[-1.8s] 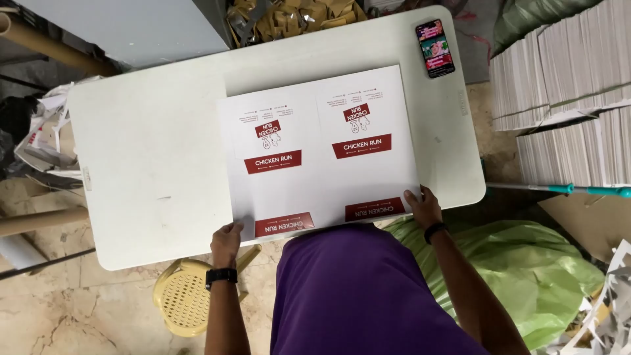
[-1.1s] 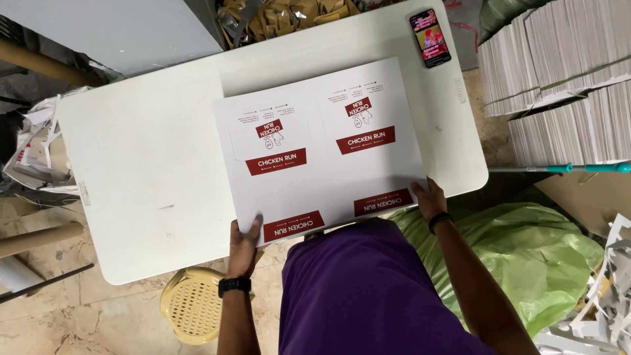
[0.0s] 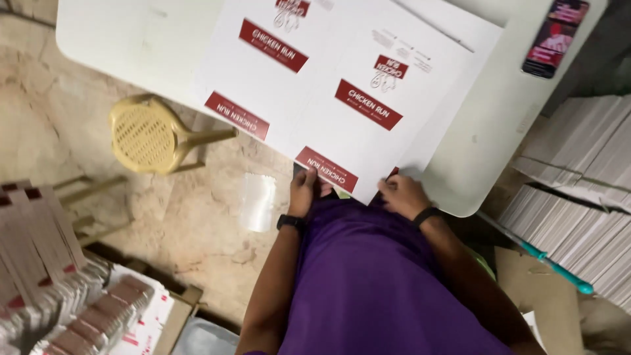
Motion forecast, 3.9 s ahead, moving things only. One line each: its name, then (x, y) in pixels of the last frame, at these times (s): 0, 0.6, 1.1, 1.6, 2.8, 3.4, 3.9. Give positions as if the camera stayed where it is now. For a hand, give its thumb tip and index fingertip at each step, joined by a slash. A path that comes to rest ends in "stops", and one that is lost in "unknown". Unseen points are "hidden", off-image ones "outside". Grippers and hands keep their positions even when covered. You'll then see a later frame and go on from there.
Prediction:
batch of printed Chicken Run die-cut sheets: (320, 84) (320, 81) (322, 82) (320, 77) (316, 69) stops
left hand: (313, 168)/(318, 175) (320, 161)/(317, 166) (317, 171)/(320, 177) (322, 168)/(312, 186) (342, 177)/(392, 145) (338, 169)/(389, 144) (345, 178)/(392, 145)
right hand: (379, 181)/(388, 183) (330, 171)/(331, 109) (335, 165)/(332, 107) (388, 187)/(389, 198) (366, 194)/(338, 197) (359, 194)/(329, 196) (357, 180)/(340, 188)

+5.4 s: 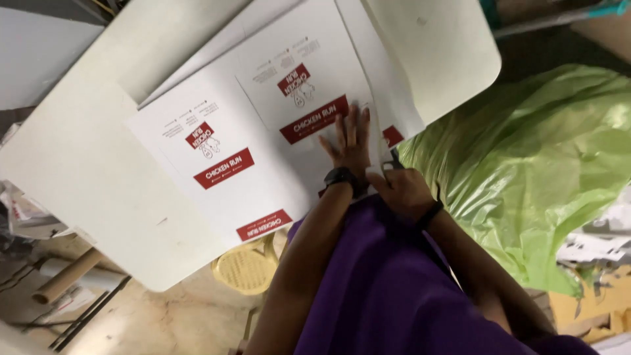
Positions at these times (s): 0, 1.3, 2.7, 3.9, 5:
left hand: (365, 151)/(365, 114) (338, 68)/(273, 46) (355, 95)/(295, 61) (349, 98)/(290, 62) (246, 81)/(234, 75)
right hand: (367, 173)/(390, 189) (341, 67)/(355, 64) (343, 45)/(331, 66) (335, 24)/(331, 37) (284, 122)/(302, 138)

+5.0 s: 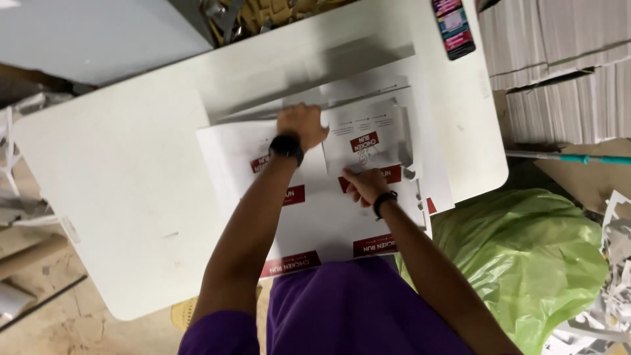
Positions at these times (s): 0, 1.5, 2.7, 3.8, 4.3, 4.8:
batch of printed Chicken Run die-cut sheets: (317, 185) (317, 218) (322, 189) (326, 200) (326, 198) (325, 194)
left hand: (327, 130)/(314, 122) (339, 221)/(318, 235) (318, 255)/(320, 250) (366, 250)/(358, 253) (369, 254)/(355, 251) (374, 253)/(367, 252)
right hand: (342, 172)/(349, 189) (357, 188)/(363, 194) (348, 243)/(367, 254) (364, 266)/(389, 258) (361, 262)/(379, 257) (356, 263)/(375, 260)

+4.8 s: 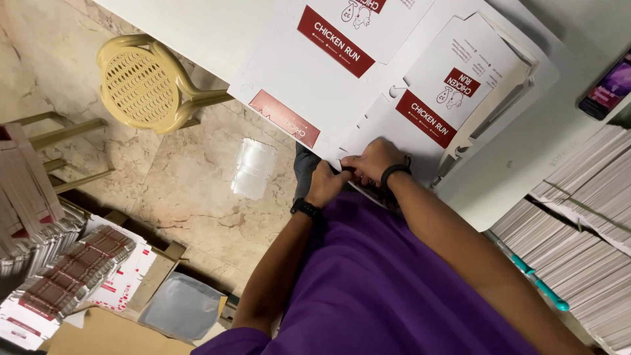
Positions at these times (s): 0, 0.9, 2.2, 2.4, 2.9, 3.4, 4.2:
batch of printed Chicken Run die-cut sheets: (380, 81) (374, 82) (371, 75) (374, 70) (374, 65) (376, 65) (364, 65)
left hand: (354, 173)/(344, 168) (351, 174)/(340, 173) (338, 135)/(331, 169) (354, 150)/(325, 182) (455, 152)/(442, 151) (467, 117)/(470, 90) (496, 157)/(482, 117)
right hand: (343, 161)/(357, 176) (344, 160)/(362, 176) (371, 158)/(373, 153) (456, 165)/(462, 166) (456, 168)/(465, 167) (457, 165)/(472, 161) (440, 207)/(441, 200)

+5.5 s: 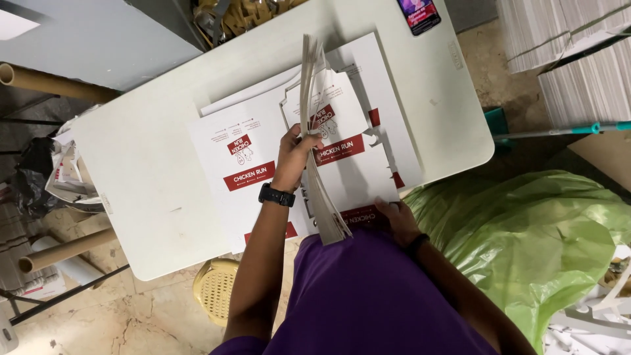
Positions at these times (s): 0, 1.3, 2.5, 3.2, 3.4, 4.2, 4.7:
batch of printed Chicken Run die-cut sheets: (281, 168) (256, 187) (256, 187) (256, 187) (280, 160) (286, 155) (286, 148)
stack of Chicken Run box blanks: (338, 151) (317, 162) (238, 292) (225, 298) stops
left hand: (319, 135)/(318, 127) (286, 226)/(285, 210) (236, 310)/(239, 310) (218, 248)/(210, 244) (213, 196)/(202, 190) (282, 170)/(258, 128) (293, 178)/(276, 133)
right hand: (367, 196)/(375, 199) (440, 181)/(433, 172) (412, 237)/(424, 232) (352, 209)/(356, 200) (314, 157)/(319, 146) (275, 125)/(289, 124) (260, 125)/(269, 134)

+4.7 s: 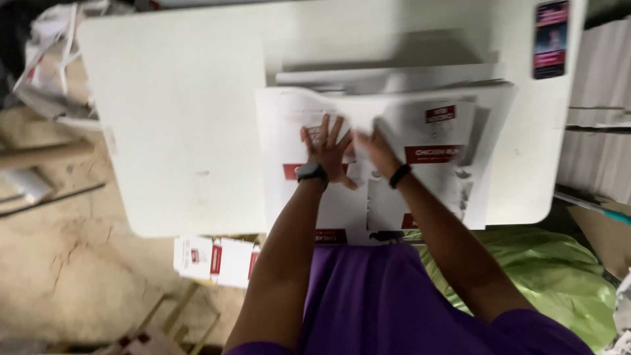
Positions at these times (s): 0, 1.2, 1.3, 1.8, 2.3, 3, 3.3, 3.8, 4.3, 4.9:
batch of printed Chicken Run die-cut sheets: (370, 163) (354, 170) (351, 170) (354, 172) (354, 167) (346, 168) (348, 164) (343, 162) (346, 159) (356, 172)
left hand: (356, 190)/(350, 132) (275, 123)/(259, 118) (271, 119)/(260, 118) (273, 125)/(260, 119) (274, 125)/(264, 129) (272, 127)/(261, 135) (261, 134)/(271, 133) (259, 130)/(270, 154) (254, 176)/(265, 188) (277, 209)/(265, 211)
right hand: (352, 129)/(350, 137) (351, 131)/(347, 138) (351, 133)/(348, 139) (287, 140)/(293, 153) (281, 139)/(287, 149) (272, 140)/(281, 153) (277, 169)/(286, 182) (266, 177)/(281, 188) (275, 180)/(282, 194) (281, 202)/(288, 210)

